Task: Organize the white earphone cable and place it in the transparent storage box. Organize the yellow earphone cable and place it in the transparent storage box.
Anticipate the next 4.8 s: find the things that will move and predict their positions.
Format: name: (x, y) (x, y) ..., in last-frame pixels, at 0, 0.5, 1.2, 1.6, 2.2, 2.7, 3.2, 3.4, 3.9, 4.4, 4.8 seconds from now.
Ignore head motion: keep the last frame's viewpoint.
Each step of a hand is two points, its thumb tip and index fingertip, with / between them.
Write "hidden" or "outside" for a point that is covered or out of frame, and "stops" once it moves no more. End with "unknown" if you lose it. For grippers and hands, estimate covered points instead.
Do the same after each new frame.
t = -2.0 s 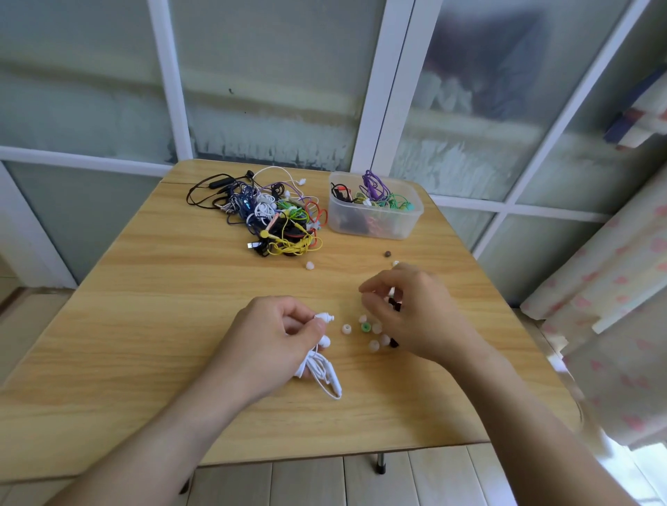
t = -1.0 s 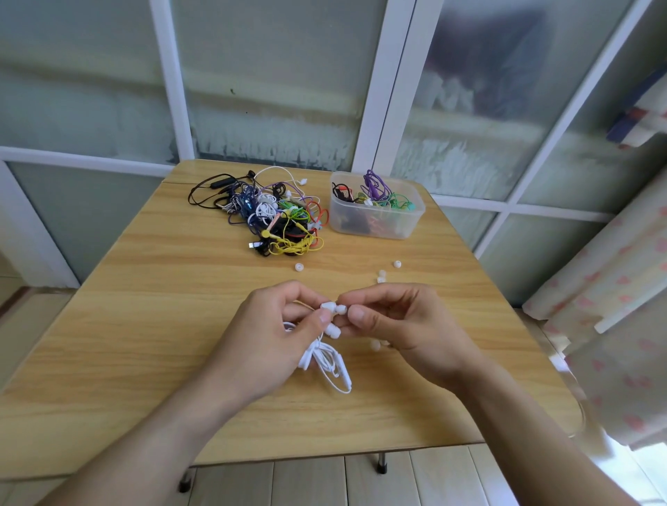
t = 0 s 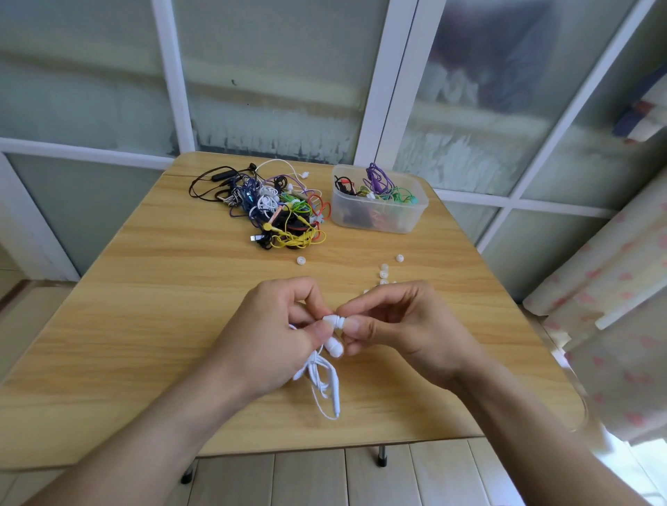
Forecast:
white earphones: (321, 365) (321, 345) (324, 339) (331, 342) (328, 311) (338, 266) (385, 145) (380, 153) (368, 171) (358, 187) (358, 187)
yellow earphones: (292, 233) (292, 233) (292, 233) (292, 233) (292, 233) (292, 233) (292, 233) (292, 233) (292, 233) (288, 201) (350, 170)
white silicone ear tip: (342, 322) (334, 300) (340, 296) (343, 293) (342, 283) hidden hidden hidden hidden hidden hidden
left hand: (325, 324)/(321, 327) (318, 305)/(317, 309) (321, 300)/(320, 305) (328, 297)/(328, 301) (329, 285)/(325, 276) (333, 274)/(325, 249) (315, 264)/(316, 233) (316, 265)/(312, 240) (268, 246)/(261, 213) (249, 219)/(253, 197) (297, 228)/(294, 218)
right hand: (346, 326)/(337, 319) (336, 308)/(332, 294) (338, 302)/(320, 301) (343, 308)/(341, 286) (335, 293)/(337, 287) (354, 266)/(353, 260) (394, 128)/(398, 136) (365, 170)/(359, 168) (336, 179)/(326, 175) (309, 202)/(306, 202) (370, 172)/(349, 186)

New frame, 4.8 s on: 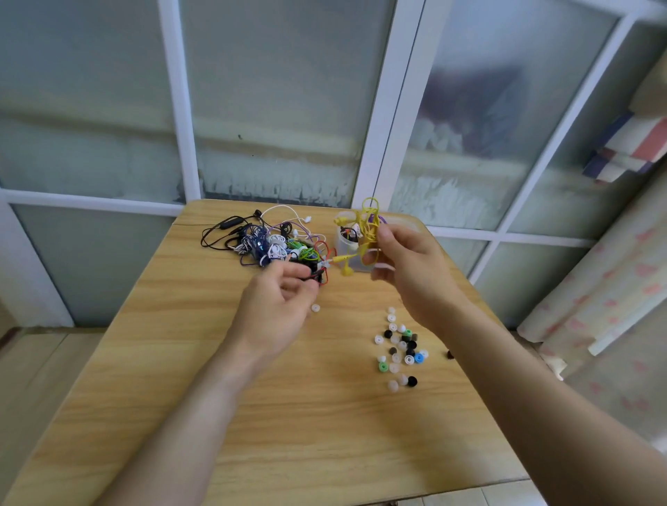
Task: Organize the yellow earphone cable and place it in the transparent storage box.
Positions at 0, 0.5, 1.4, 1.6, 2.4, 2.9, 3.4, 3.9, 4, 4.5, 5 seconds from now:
yellow earphones: (364, 230) (393, 329) (334, 370) (337, 374) (344, 372) (358, 385) (355, 387) (370, 381) (377, 391) (381, 415) (357, 416)
translucent silicone ear tip: hidden hidden hidden hidden (395, 300) (381, 340) (374, 331) (384, 332) (396, 338) (406, 359) (380, 355)
left hand: (313, 281)/(311, 272) (355, 338)/(364, 342) (331, 328)/(350, 307) (344, 323)/(358, 316) (354, 324)/(362, 323) (364, 323)/(376, 336) (361, 324)/(371, 337) (373, 327)/(376, 339) (383, 332)/(385, 345) (387, 348)/(386, 362) (370, 350)/(371, 359)
right hand: (380, 228)/(361, 241) (403, 325)/(386, 324) (417, 328)/(412, 329) (429, 312)/(418, 310) (399, 302)/(395, 304) (392, 347)/(383, 337) (379, 339)/(369, 331) (387, 346)/(376, 335) (403, 353)/(391, 341) (409, 369)/(404, 357) (385, 363)/(380, 347)

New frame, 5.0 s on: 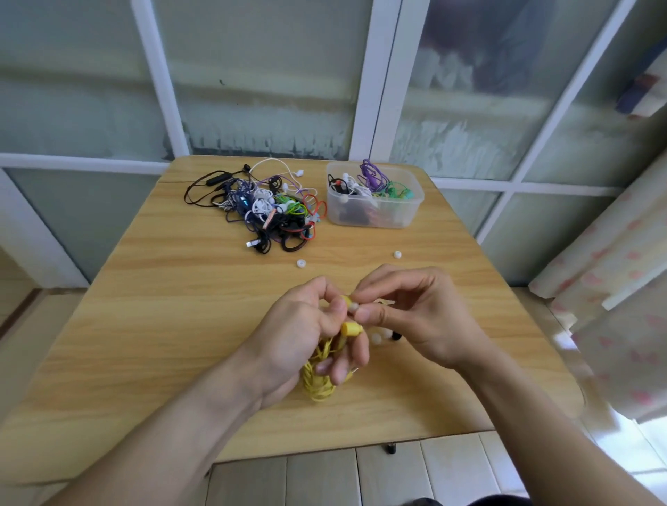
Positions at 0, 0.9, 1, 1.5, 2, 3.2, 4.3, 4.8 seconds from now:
yellow earphones: (321, 367) (322, 365) (318, 367) (306, 365) (317, 351) (315, 328) (333, 315) (327, 307)
translucent silicone ear tip: (353, 308) (369, 303) (367, 305) (347, 299) hidden (351, 248) hidden hidden
left hand: (345, 303)/(344, 311) (354, 300)/(354, 308) (351, 302)/(351, 309) (334, 296)/(331, 303) (338, 272)/(330, 281) (337, 248)/(349, 252) (367, 279)/(355, 257) (334, 251)/(350, 257)
right hand: (358, 316)/(354, 300) (378, 311)/(371, 295) (373, 309)/(366, 295) (350, 304)/(343, 291) (344, 278)/(344, 268) (380, 258)/(378, 240) (383, 283)/(385, 290) (389, 259)/(387, 265)

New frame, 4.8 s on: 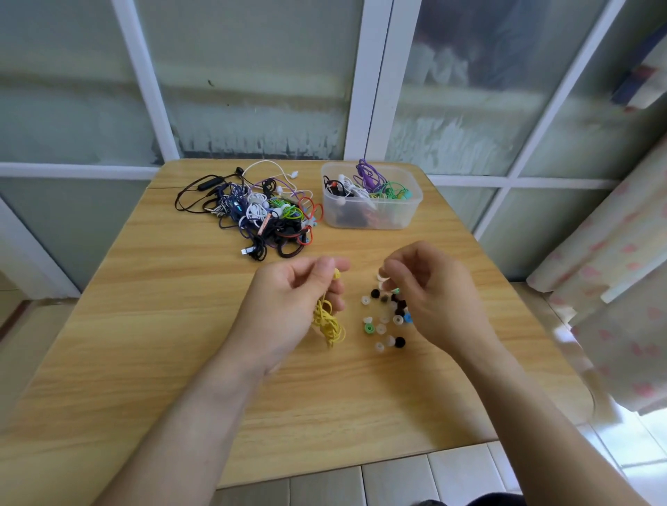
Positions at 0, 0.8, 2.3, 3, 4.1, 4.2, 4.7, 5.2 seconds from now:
yellow earphones: (327, 318) (336, 314) (340, 319) (336, 339) (327, 336) (327, 336) (333, 344) (331, 325)
translucent silicone ear tip: hidden hidden hidden (355, 273) (341, 267) (342, 266) (356, 274) (341, 252)
translucent silicone ear tip: (382, 273) hidden (367, 275) (362, 296) (354, 297) (356, 297) (358, 300) (348, 281)
left hand: (333, 260)/(350, 265) (356, 276)/(355, 267) (355, 282)/(358, 264) (351, 305)/(357, 289) (344, 299)/(348, 286) (345, 300)/(349, 287) (351, 302)/(354, 294) (341, 286)/(340, 281)
right hand: (390, 264)/(388, 270) (362, 286)/(367, 284) (376, 285)/(359, 272) (368, 306)/(358, 297) (365, 309)/(357, 296) (365, 310)/(357, 298) (364, 312)/(359, 303) (350, 290)/(341, 281)

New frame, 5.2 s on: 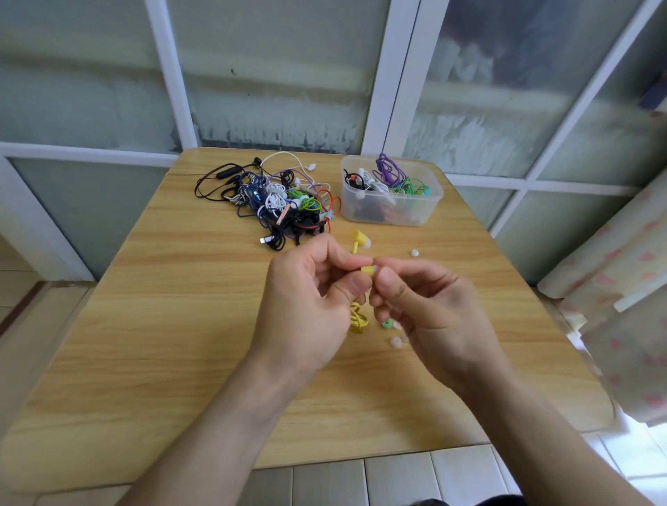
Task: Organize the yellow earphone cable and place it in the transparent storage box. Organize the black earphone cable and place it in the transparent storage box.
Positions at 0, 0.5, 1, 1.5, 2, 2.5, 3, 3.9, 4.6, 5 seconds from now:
yellow earphones: (357, 314) (353, 326) (353, 311) (360, 313) (349, 289) (422, 191) (372, 158) (376, 179) stops
black earphones with rose-gold plug: (282, 226) (282, 226) (282, 226) (282, 226) (282, 226) (282, 226) (282, 226) (293, 218) (332, 175) (316, 281)
translucent silicone ear tip: (367, 243) hidden hidden hidden (345, 236) hidden hidden hidden hidden hidden
translucent silicone ear tip: (376, 271) (374, 279) (377, 272) (349, 250) (322, 228) hidden hidden hidden hidden hidden
left hand: (365, 277)/(366, 272) (363, 283)/(365, 275) (366, 277)/(368, 251) (358, 255)/(365, 246) (348, 243)/(343, 206) (338, 214)/(329, 187) (310, 247)/(298, 211) (281, 226)/(282, 214) (284, 185)/(333, 226) (322, 243)/(338, 251)
right hand: (378, 280)/(368, 271) (372, 288)/(369, 273) (383, 284)/(377, 271) (379, 284)/(381, 279) (332, 316)/(342, 277) (415, 186)/(410, 180) (368, 155)/(366, 175) (291, 242)/(285, 207) (318, 194)/(322, 183) (338, 324)/(326, 274)

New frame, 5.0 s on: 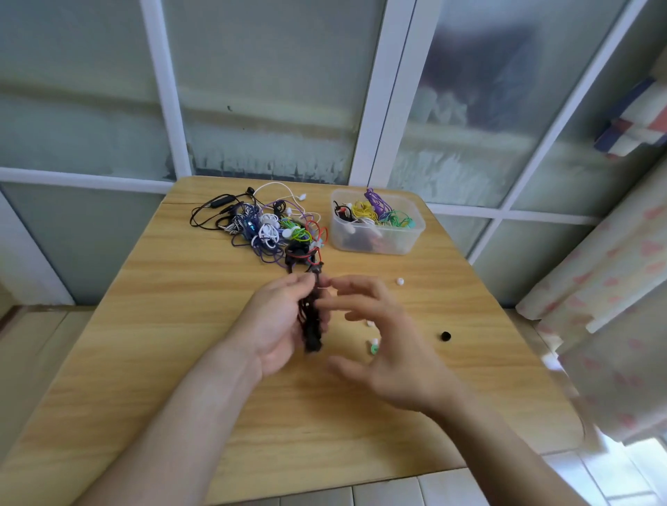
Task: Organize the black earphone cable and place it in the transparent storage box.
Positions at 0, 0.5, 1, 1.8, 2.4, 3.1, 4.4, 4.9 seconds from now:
black earphones with rose-gold plug: (311, 312) (323, 368) (327, 363) (338, 369) (340, 368) (338, 371) (337, 401) (333, 330)
black silicone ear tip: (445, 336) hidden hidden hidden (382, 321) (379, 323) (360, 335) (366, 317)
left hand: (315, 274)/(330, 282) (353, 307)/(368, 330) (356, 319)/(348, 307) (361, 317)/(366, 315) (362, 317)/(367, 312) (363, 322)/(366, 315) (354, 337)/(355, 339) (353, 320)/(357, 313)
right hand: (331, 353)/(319, 305) (360, 325)/(349, 311) (357, 329)/(357, 320) (441, 311)/(443, 312) (387, 327)/(383, 315) (380, 340)/(382, 323) (366, 333)/(359, 320) (371, 323)/(364, 305)

